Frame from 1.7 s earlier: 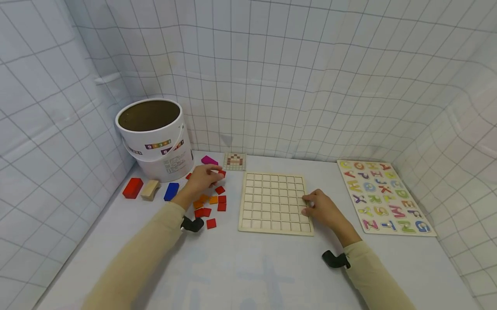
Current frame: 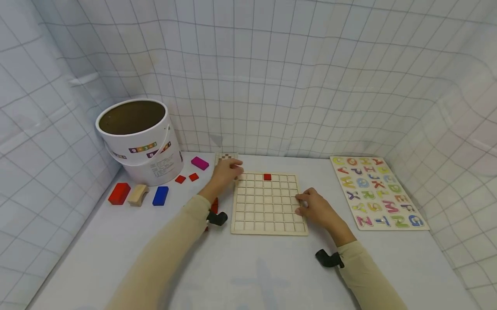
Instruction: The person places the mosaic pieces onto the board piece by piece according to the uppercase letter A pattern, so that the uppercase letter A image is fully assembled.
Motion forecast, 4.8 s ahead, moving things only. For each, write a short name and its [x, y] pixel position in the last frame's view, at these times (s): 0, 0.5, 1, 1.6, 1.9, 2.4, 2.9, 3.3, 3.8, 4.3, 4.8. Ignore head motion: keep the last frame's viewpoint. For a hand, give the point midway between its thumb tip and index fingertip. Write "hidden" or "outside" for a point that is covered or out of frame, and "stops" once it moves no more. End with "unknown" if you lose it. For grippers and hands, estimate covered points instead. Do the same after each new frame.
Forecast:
red square mosaic tile: [193, 177] [193, 177] [195, 177] [194, 170] [216, 161] [256, 181] [259, 182] stops
left hand: [233, 166] [186, 172] [188, 178] [192, 172] [212, 163] [250, 182] [252, 182] [250, 183] [244, 178] [212, 172] [196, 174]

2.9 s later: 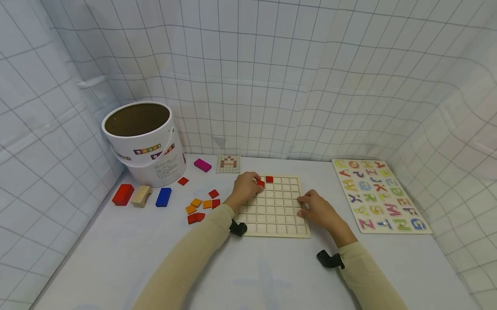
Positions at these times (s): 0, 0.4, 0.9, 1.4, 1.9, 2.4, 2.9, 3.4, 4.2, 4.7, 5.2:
red square mosaic tile: [182, 181] [182, 181] [182, 181] [182, 181] [182, 181] [182, 181] [184, 182] [185, 182] [187, 181] [236, 185] [252, 191]
left hand: [254, 184] [253, 184] [246, 180] [214, 173] [199, 176] [255, 191] [190, 177] [180, 183] [188, 185] [229, 186] [245, 192]

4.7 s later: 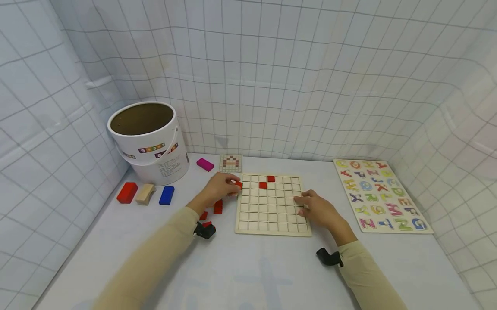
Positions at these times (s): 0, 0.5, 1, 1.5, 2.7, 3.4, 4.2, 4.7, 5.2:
red square mosaic tile: [238, 184] [254, 190] stops
red square mosaic tile: [216, 192] [216, 192] [216, 192] [216, 192] [244, 191] [254, 199] stops
red square mosaic tile: [219, 202] [219, 202] [219, 202] [219, 202] [219, 202] [219, 202] [219, 202] [219, 202] [224, 192]
left hand: [231, 185] [247, 191] [246, 190] [212, 180] [237, 192] [245, 198] [214, 193] [213, 201] [222, 191]

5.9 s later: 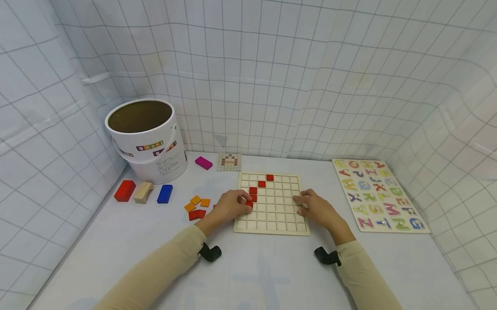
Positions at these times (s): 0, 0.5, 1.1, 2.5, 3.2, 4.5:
red square mosaic tile: [193, 215] [193, 215] [193, 215] [219, 204] [266, 186] [278, 185]
left hand: [243, 205] [244, 204] [195, 193] [213, 205] [259, 188] [267, 185]

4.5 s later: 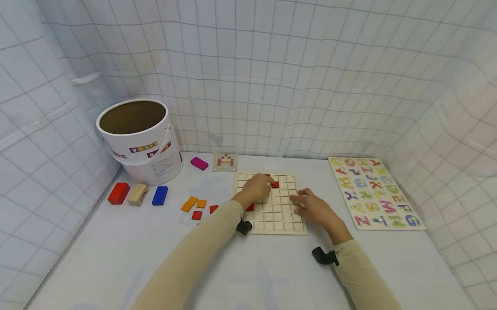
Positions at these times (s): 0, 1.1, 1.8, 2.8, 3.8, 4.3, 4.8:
red square mosaic tile: [214, 208] [214, 208] [216, 209] [221, 201] [280, 190] [284, 193] [284, 192]
left hand: [264, 185] [208, 206] [208, 210] [218, 202] [272, 189] [274, 190] [269, 190]

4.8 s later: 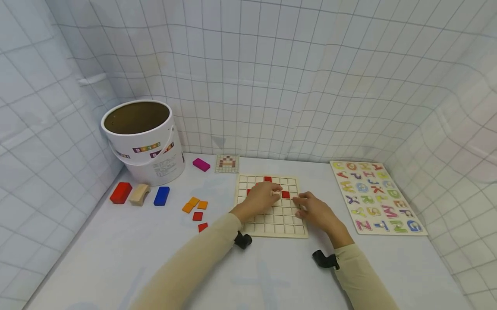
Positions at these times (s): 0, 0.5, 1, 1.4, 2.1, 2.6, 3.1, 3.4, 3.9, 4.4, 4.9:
red square mosaic tile: [203, 226] [203, 226] [203, 226] [203, 226] [203, 228] [205, 222] [254, 199] [279, 196] [287, 202] stops
left hand: [271, 192] [199, 210] [193, 220] [190, 222] [198, 230] [203, 225] [249, 202] [273, 197] [278, 202] [275, 201] [210, 198]

